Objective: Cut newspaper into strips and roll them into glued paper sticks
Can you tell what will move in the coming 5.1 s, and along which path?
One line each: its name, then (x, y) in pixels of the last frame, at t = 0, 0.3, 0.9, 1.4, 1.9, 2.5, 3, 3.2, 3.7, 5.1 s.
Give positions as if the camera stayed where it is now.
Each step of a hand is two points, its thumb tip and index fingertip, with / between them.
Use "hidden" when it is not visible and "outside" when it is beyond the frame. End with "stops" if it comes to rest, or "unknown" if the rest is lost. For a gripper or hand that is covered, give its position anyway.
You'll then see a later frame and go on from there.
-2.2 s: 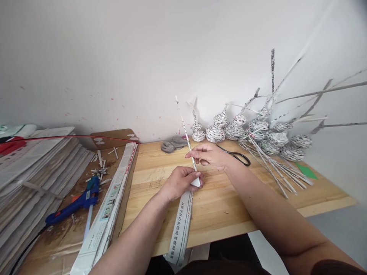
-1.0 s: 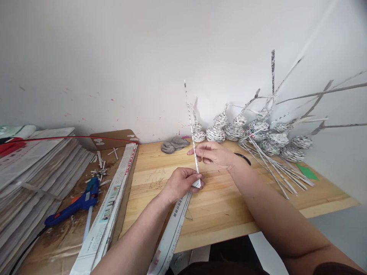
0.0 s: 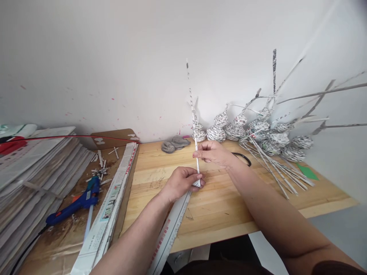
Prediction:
rolled newspaper strip (paper stick): (197, 159) (197, 155) (197, 150) (198, 147) (206, 141) (206, 133) (205, 127) (201, 119) (207, 111) (197, 121)
left hand: (204, 175)/(205, 180) (204, 175)/(206, 181) (205, 175)/(206, 181) (205, 176)/(205, 183) (210, 183)/(208, 191) (208, 182)/(208, 189) (207, 181)/(207, 187) (207, 180)/(207, 187) (208, 182)/(210, 186) (202, 176)/(203, 180)
right hand: (194, 153)/(197, 156) (194, 155)/(196, 158) (193, 156)/(195, 159) (192, 155)/(199, 156) (204, 138)/(204, 144) (202, 144)/(204, 148) (200, 149)/(199, 151) (201, 147)/(200, 151) (203, 154)/(200, 155) (195, 135)/(187, 144)

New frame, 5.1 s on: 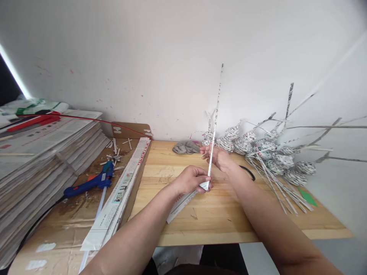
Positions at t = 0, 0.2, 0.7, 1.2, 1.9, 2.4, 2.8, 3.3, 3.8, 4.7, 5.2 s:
rolled newspaper strip (paper stick): (215, 130) (217, 130) (226, 121) (232, 117) (228, 119) (228, 119) (231, 116) (232, 116) (239, 116) (267, 128) (232, 160)
left hand: (214, 179)/(213, 184) (214, 180)/(212, 185) (213, 183)/(213, 186) (213, 184)/(212, 184) (217, 188)/(213, 192) (215, 188)/(213, 191) (215, 189)/(214, 191) (216, 188)/(213, 190) (216, 189)/(213, 190) (205, 172)/(201, 170) (178, 143)/(178, 144)
right hand: (209, 142)/(199, 148) (214, 154)/(204, 152) (212, 157)/(209, 158) (215, 157)/(213, 158) (215, 157)/(214, 159) (216, 157)/(210, 158) (217, 156)/(213, 158) (219, 154)/(214, 157) (219, 154)/(219, 157) (226, 150)/(227, 151) (212, 148)/(208, 153)

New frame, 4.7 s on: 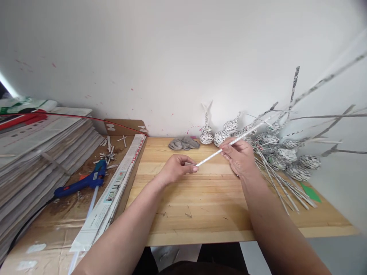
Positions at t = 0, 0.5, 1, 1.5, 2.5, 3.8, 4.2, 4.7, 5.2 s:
rolled newspaper strip (paper stick): (267, 120) (228, 156) (221, 185) (214, 201) (209, 205) (206, 204) (204, 206) (199, 207) (200, 202)
left hand: (199, 169)/(197, 167) (170, 139)/(171, 140) (169, 139)/(170, 142) (172, 141)/(173, 144) (173, 142)/(177, 145) (171, 143)/(176, 148) (167, 142)/(173, 148) (162, 141)/(168, 147) (156, 142)/(162, 147)
right hand: (221, 146)/(222, 146) (206, 143)/(203, 148) (214, 183)/(211, 173) (206, 198)/(206, 200) (200, 184)/(196, 193) (188, 174)/(187, 182) (188, 175)/(183, 184) (182, 173)/(177, 182) (182, 189)/(187, 192)

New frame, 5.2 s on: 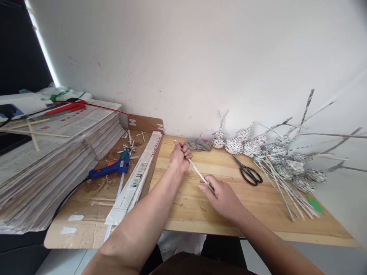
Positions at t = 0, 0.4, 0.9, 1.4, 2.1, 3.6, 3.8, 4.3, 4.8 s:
rolled newspaper strip (paper stick): (217, 197) (221, 201) (222, 207) (224, 208) (222, 207) (217, 203) (217, 205) (218, 207) (220, 207)
right hand: (202, 183)/(204, 187) (211, 194)/(210, 198) (217, 191)/(215, 207) (216, 199)/(211, 209) (206, 190)/(210, 198) (199, 172)/(198, 185) (194, 180)/(200, 185) (199, 171)/(198, 181) (198, 168)/(194, 180)

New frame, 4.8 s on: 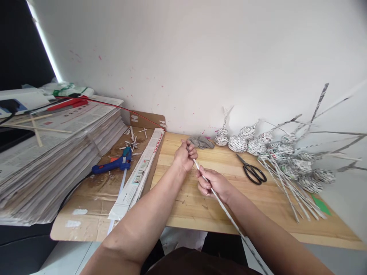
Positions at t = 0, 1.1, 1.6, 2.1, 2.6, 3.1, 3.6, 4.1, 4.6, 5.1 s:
rolled newspaper strip (paper stick): (222, 205) (222, 203) (226, 203) (219, 199) (223, 195) (228, 195) (224, 196) (225, 195) (225, 196) (229, 194)
left hand: (184, 139)/(189, 143) (187, 140)/(192, 145) (188, 140)/(193, 145) (187, 141)/(193, 145) (191, 141)/(197, 147) (195, 141)/(199, 147) (198, 142)/(201, 149) (203, 142)/(203, 150) (201, 142)/(202, 149) (196, 141)/(199, 147)
right hand: (200, 165)/(196, 177) (198, 159)/(197, 170) (198, 158)/(198, 169) (199, 156)/(196, 167) (203, 158)/(201, 167) (205, 155)/(204, 165) (206, 154)/(203, 166) (204, 155)/(203, 164) (204, 155)/(203, 166) (208, 152)/(210, 168)

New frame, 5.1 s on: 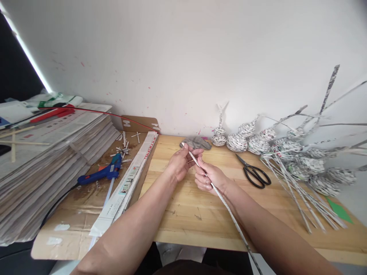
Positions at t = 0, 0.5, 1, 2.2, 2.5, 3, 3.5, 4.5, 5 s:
rolled newspaper strip (paper stick): (224, 203) (217, 202) (218, 204) (215, 202) (216, 202) (217, 202) (218, 202) (223, 203) (222, 202)
left hand: (187, 143)/(190, 150) (186, 141)/(188, 149) (186, 142)/(189, 150) (192, 144)/(194, 152) (191, 144)/(193, 152) (194, 145)/(195, 154) (194, 145)/(196, 154) (196, 147)/(199, 153) (197, 147)/(199, 153)
right hand: (199, 155)/(203, 173) (196, 157)/(197, 175) (192, 162)/(194, 176) (195, 160)/(194, 172) (196, 158)/(195, 171) (194, 160)/(196, 171) (197, 157)/(196, 170) (197, 158)/(199, 170) (195, 159)/(195, 169)

